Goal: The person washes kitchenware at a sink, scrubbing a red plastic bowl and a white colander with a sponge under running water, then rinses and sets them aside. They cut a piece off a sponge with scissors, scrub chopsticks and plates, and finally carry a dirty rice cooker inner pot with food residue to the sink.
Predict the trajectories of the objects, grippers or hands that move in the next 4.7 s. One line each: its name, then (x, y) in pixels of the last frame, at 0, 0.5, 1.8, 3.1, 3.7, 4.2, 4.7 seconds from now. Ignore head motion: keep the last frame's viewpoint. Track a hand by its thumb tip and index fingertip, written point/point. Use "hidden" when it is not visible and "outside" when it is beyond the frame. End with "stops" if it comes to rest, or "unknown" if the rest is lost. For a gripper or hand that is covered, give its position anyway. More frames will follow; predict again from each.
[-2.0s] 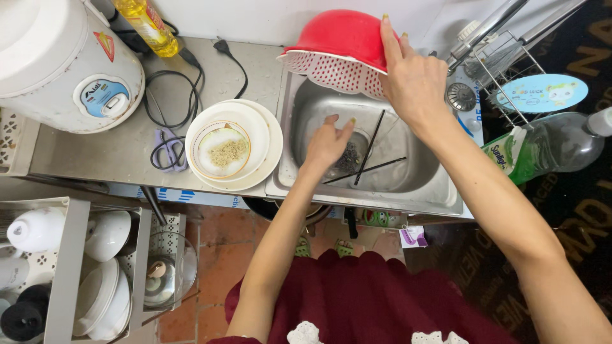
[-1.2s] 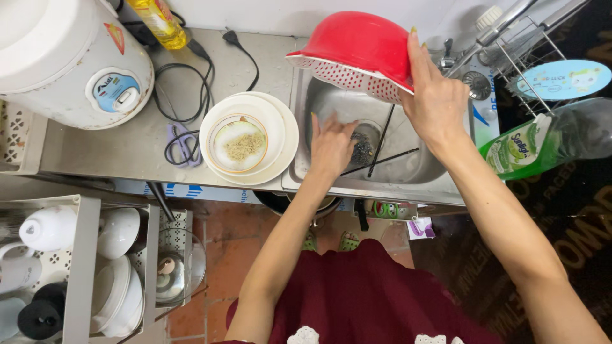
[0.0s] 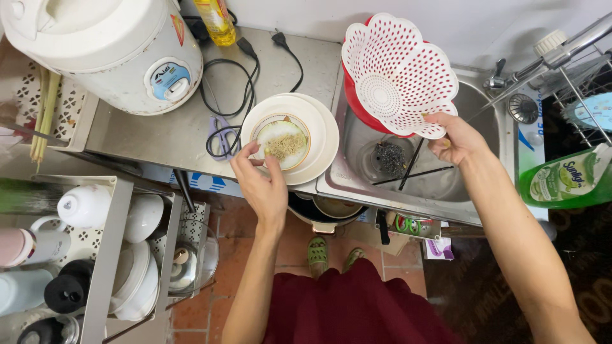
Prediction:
red plastic bowl with nested white colander: (397, 76) (423, 54) (345, 38) (340, 46) stops
purple-handled scissors: (223, 132) (223, 132) (223, 132) (223, 129) (156, 148) (252, 131) (396, 129)
beige scrubbing sponge: (286, 145) (286, 145) (286, 145) (272, 139) (267, 139) (278, 119) (416, 135)
left hand: (270, 157)/(254, 144) (286, 171)/(271, 155) (310, 124)/(302, 107) (222, 123)/(204, 126) (157, 157)/(157, 151) (255, 133)/(262, 130) (399, 130)/(392, 133)
right hand: (429, 116)/(427, 115) (462, 88)/(454, 57) (388, 83)/(354, 87) (270, 147)/(266, 119) (262, 133)/(270, 125) (273, 117)/(285, 117) (418, 126)/(409, 132)

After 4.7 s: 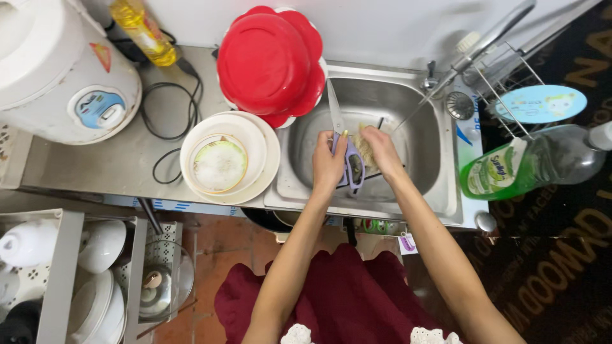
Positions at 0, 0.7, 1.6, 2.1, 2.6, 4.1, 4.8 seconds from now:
purple-handled scissors: (340, 137) (357, 142) (366, 144) (358, 132) (349, 131) (362, 141) (400, 134)
beige scrubbing sponge: (363, 140) (376, 162) (368, 123) (366, 134) (377, 136) (260, 144) (260, 144)
left hand: (344, 138)/(338, 140) (354, 146)/(354, 149) (357, 144)/(353, 160) (356, 140)/(346, 149) (349, 136)/(338, 148) (344, 135)/(360, 134) (397, 139)/(401, 148)
right hand: (362, 131)/(356, 138) (375, 156)/(377, 161) (375, 109)/(369, 110) (367, 132)/(368, 126) (383, 128)/(386, 129) (308, 135)/(306, 125) (393, 112)/(388, 129)

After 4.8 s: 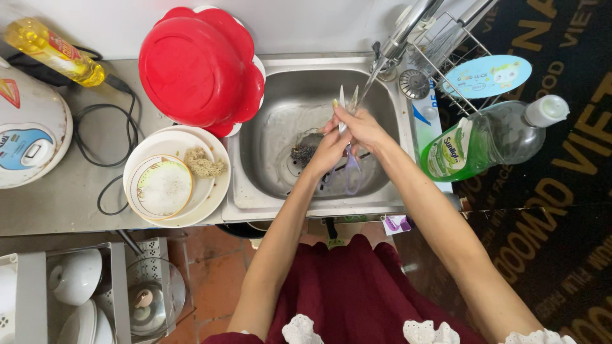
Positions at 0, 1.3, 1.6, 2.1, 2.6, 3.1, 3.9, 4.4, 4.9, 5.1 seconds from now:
purple-handled scissors: (348, 129) (347, 115) (345, 108) (329, 118) (322, 129) (328, 150) (430, 292) (410, 267) (376, 223) (378, 227)
left hand: (350, 132)/(357, 139) (340, 105)/(360, 109) (336, 96)/(367, 115) (325, 103)/(352, 116) (288, 127)/(287, 132) (299, 144)/(301, 140) (398, 250)/(403, 238) (382, 247)/(381, 247) (366, 234)/(365, 227) (374, 243)/(374, 235)
right hand: (338, 107)/(337, 124) (369, 107)/(367, 96) (347, 92)/(350, 87) (330, 113)/(332, 112) (323, 109)/(334, 112) (333, 139)/(340, 140) (442, 311)/(446, 305) (406, 290)/(409, 286) (369, 231)/(372, 223) (368, 240)/(370, 231)

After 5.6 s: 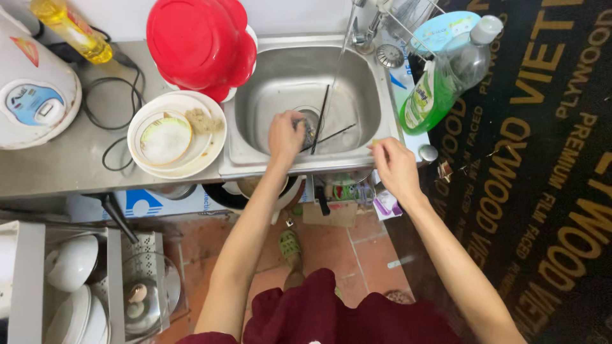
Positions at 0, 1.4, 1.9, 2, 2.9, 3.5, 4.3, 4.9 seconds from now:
steel wool scourer: (302, 129) (342, 106) (359, 107) (360, 103) (340, 115) (364, 121) (344, 138) (328, 147)
metal whisk: (411, 14) (411, 14) (411, 14) (411, 14) (411, 14) (411, 14) (411, 14) (428, 11)
left hand: (301, 122)/(299, 116) (322, 109)/(327, 116) (312, 106)/(321, 110) (317, 106)/(325, 110) (311, 102)/(312, 105) (321, 98)/(329, 103) (342, 99)/(346, 108) (333, 105)/(327, 117)
right hand: (376, 151)/(374, 151) (339, 99)/(354, 86) (360, 98)/(362, 86) (365, 94)/(365, 84) (341, 95)/(342, 89) (363, 106)/(370, 91) (373, 86)/(374, 71) outside

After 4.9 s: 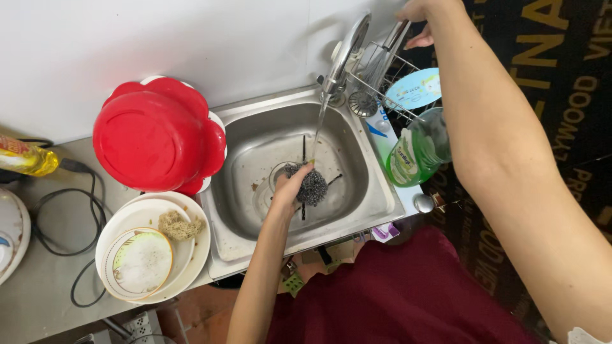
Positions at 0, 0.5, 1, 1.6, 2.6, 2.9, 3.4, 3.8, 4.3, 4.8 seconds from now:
steel wool scourer: (310, 186) (317, 182) (314, 181) (293, 153) (291, 160) (287, 158) (382, 146) (417, 57) (413, 42) (407, 52)
metal whisk: (388, 48) (391, 38) (397, 58) (360, 132) (395, 52) (390, 54) (397, 48) (388, 48) stops
wire rack with blue oval label: (394, 82) (394, 82) (394, 82) (394, 82) (394, 82) (394, 82) (394, 82) (394, 82) (405, 71) (399, 72)
left hand: (310, 166)/(305, 173) (318, 163)/(316, 164) (322, 167)/(317, 166) (299, 145)/(285, 149) (275, 141)/(274, 150) (277, 139)/(271, 144) (396, 156)/(390, 141) (427, 78)/(428, 59) (419, 49)/(422, 29) (404, 67)/(414, 47)
right hand: (404, 19)/(415, 22) (395, 11)/(404, 23) (403, 34)/(411, 35) (362, 123)/(363, 122) outside/(442, 8) (399, 20)/(415, 30) (412, 8)/(428, 12) outside (446, 96)/(436, 55) (455, 76)/(423, 67)

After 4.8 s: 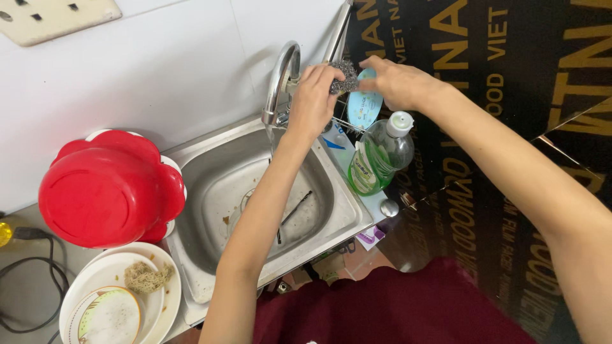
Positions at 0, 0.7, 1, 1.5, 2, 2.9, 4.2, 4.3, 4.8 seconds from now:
beige scrubbing sponge: (147, 277) (147, 277) (147, 277) (147, 277) (147, 277) (147, 277) (126, 307) (127, 300) (138, 261)
steel wool scourer: (342, 76) (336, 98) stops
wire rack with blue oval label: (337, 97) (350, 99) stops
black chopstick: (278, 234) (278, 234) (278, 234) (267, 195) (219, 211) (196, 234) (157, 262) (167, 253) (186, 224)
black chopstick: (295, 207) (295, 207) (295, 207) (291, 219) (254, 211) (236, 211) (222, 209) (225, 204) (232, 190)
left hand: (337, 96)/(340, 77) (316, 136)/(315, 123) (241, 183)/(240, 186) (279, 218)/(277, 217) (251, 224)/(256, 224) (239, 236)/(243, 233) (243, 235)/(237, 233) (246, 233)/(241, 232) (250, 226)/(250, 226)
right hand: (388, 95)/(357, 90) (369, 74)/(360, 59) (290, 193)/(297, 194) (294, 210)/(289, 207) (271, 220)/(270, 216) (240, 221)/(235, 208) (96, 310)/(100, 315) (97, 303)/(99, 311) (113, 259)/(96, 281)

